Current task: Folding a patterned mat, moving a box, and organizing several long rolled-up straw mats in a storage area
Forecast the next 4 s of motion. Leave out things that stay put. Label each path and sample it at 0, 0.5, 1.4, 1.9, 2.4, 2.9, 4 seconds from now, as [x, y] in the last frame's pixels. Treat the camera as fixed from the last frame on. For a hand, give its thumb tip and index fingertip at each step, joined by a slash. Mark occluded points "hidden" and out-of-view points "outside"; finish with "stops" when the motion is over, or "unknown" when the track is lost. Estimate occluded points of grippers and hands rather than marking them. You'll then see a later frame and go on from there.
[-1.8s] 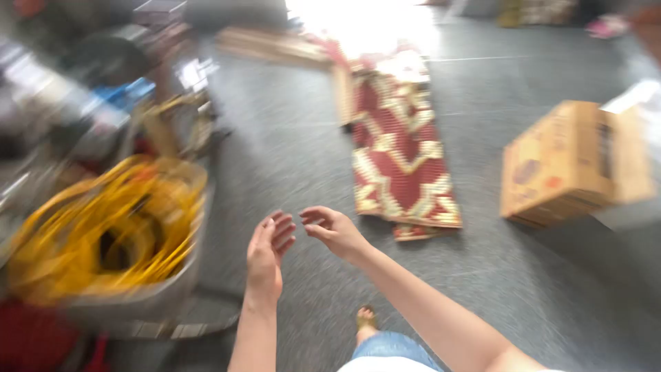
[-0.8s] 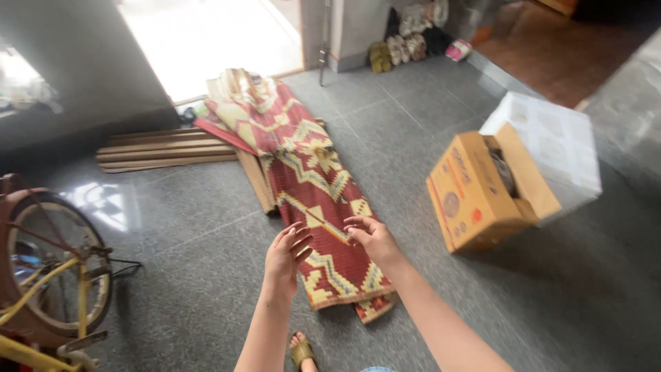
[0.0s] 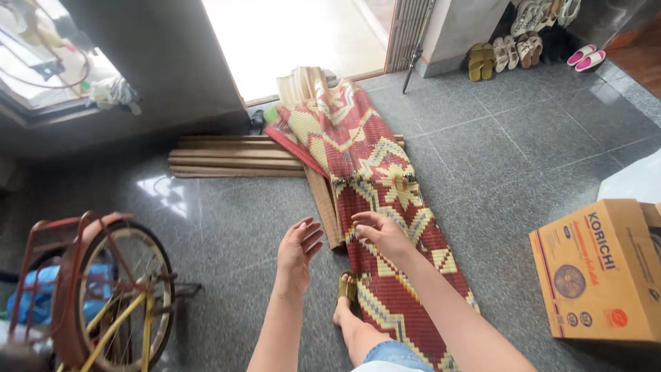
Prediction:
red and cream patterned mat: [377, 196] [377, 196] [377, 196] [364, 210] [372, 202] [376, 198] [372, 189]
left hand: [305, 224]/[310, 219] [322, 137]/[327, 140] [336, 166]/[332, 168] [339, 167]/[330, 166] [344, 146]/[341, 148] [343, 146]/[338, 143] [357, 122]/[352, 121]
right hand: [357, 228]/[353, 216] [376, 135]/[374, 131] [370, 190]/[366, 194] [359, 232]/[348, 236] [373, 235]/[370, 239] [389, 235]/[389, 245] [397, 217]/[395, 223]

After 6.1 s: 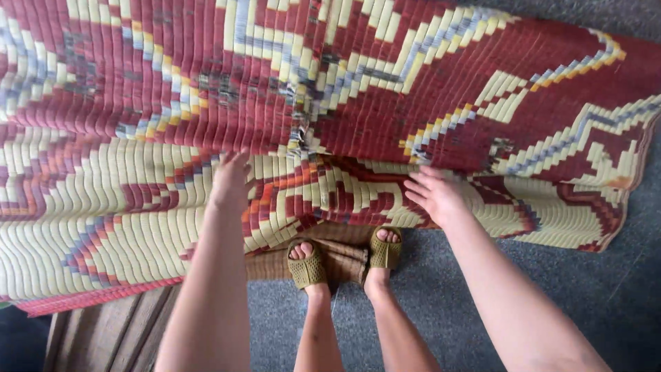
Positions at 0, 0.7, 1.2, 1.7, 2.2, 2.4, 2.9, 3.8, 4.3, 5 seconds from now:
red and cream patterned mat: [310, 129] [310, 129] [314, 157] [312, 139] [317, 128] [315, 126] [325, 80] [343, 81] stops
left hand: [247, 151]/[232, 155] [273, 230]/[275, 239] [260, 279]/[245, 280] [189, 286]/[216, 264] [171, 240]/[195, 224] [128, 261]/[152, 220] [11, 58]/[42, 58] [418, 300]/[398, 256] unknown
right hand: [417, 177]/[419, 169] [376, 230]/[374, 224] [423, 254]/[443, 270] [483, 236]/[467, 234] [520, 183]/[520, 191] [521, 180]/[522, 185] [581, 120]/[578, 129] outside/[642, 317] outside unknown

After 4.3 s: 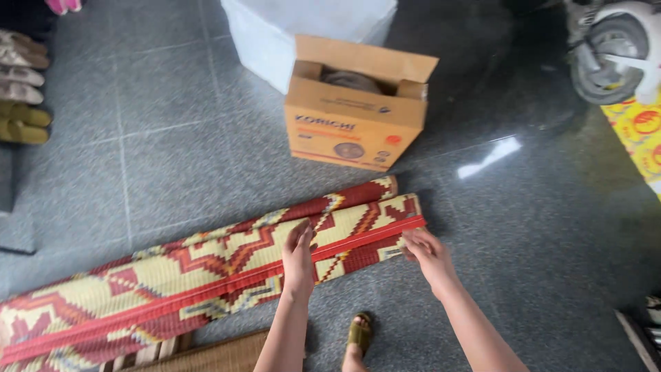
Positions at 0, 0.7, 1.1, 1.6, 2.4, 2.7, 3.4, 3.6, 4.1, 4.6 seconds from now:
Korichi cardboard fan box: [356, 109] [356, 109] [356, 109] [344, 103] [349, 122] [349, 124] [355, 115] [351, 118] [348, 125] [348, 139]
left hand: [309, 231]/[307, 222] [358, 112]/[359, 109] [352, 90]/[351, 90] [360, 78]/[352, 87] [359, 86]/[340, 111] [358, 97]/[343, 126] [352, 93]/[341, 124] [351, 97]/[340, 128] [356, 102]/[331, 129] [359, 124]/[336, 144]
right hand: [406, 242]/[405, 232] [456, 106]/[454, 100] [426, 65]/[424, 61] [398, 42]/[393, 29] [372, 100]/[370, 90] [372, 95]/[373, 82] [363, 79]/[360, 61] [365, 89]/[365, 75] [368, 97]/[354, 74] [366, 97]/[366, 94]

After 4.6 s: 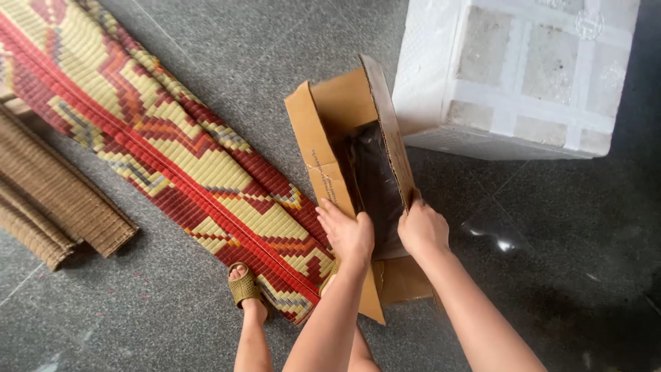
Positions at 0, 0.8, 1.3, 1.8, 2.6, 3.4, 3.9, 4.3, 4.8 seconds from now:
Korichi cardboard fan box: [362, 191] [298, 232] [5, 277] outside hidden hidden hidden hidden outside
left hand: [361, 222]/[320, 201] [231, 293]/[243, 298] outside outside unknown
right hand: [406, 214]/[416, 207] [318, 248]/[330, 247] outside unknown

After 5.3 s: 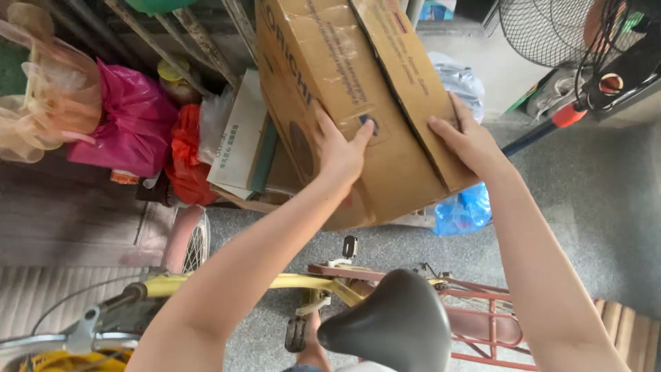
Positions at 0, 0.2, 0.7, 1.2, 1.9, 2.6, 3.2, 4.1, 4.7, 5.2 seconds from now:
Korichi cardboard fan box: [362, 109] [361, 122] [363, 117] [361, 101] [294, 115] [288, 120] [288, 111] [290, 125] [268, 121] [268, 116]
left hand: [368, 123]/[312, 105] [332, 131]/[314, 137] [313, 195]/[328, 204] [291, 182]/[299, 196] [193, 162]/[183, 174] [195, 165]/[188, 183] [202, 160]/[187, 169] [214, 171]/[177, 188] [192, 166]/[167, 181] [188, 163]/[149, 182]
right hand: [427, 118]/[448, 92] [430, 127]/[453, 102] [433, 119]/[445, 96] [456, 107]/[457, 107] [405, 176]/[400, 180] [371, 155]/[375, 161] [357, 143]/[377, 137] [363, 184]/[383, 178] [334, 178]/[350, 170] [333, 167]/[355, 156]

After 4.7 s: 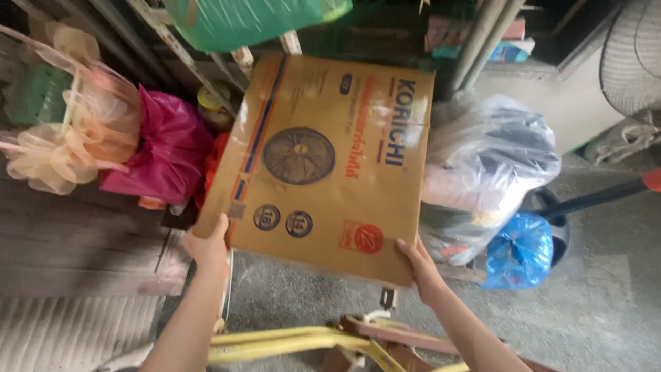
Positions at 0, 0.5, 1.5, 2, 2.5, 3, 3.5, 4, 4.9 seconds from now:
Korichi cardboard fan box: [320, 167] [321, 162] outside outside hidden hidden hidden hidden hidden
left hand: [230, 211]/[202, 224] [226, 206]/[181, 223] outside outside unknown
right hand: [395, 239]/[408, 225] [396, 226]/[416, 209] outside outside unknown

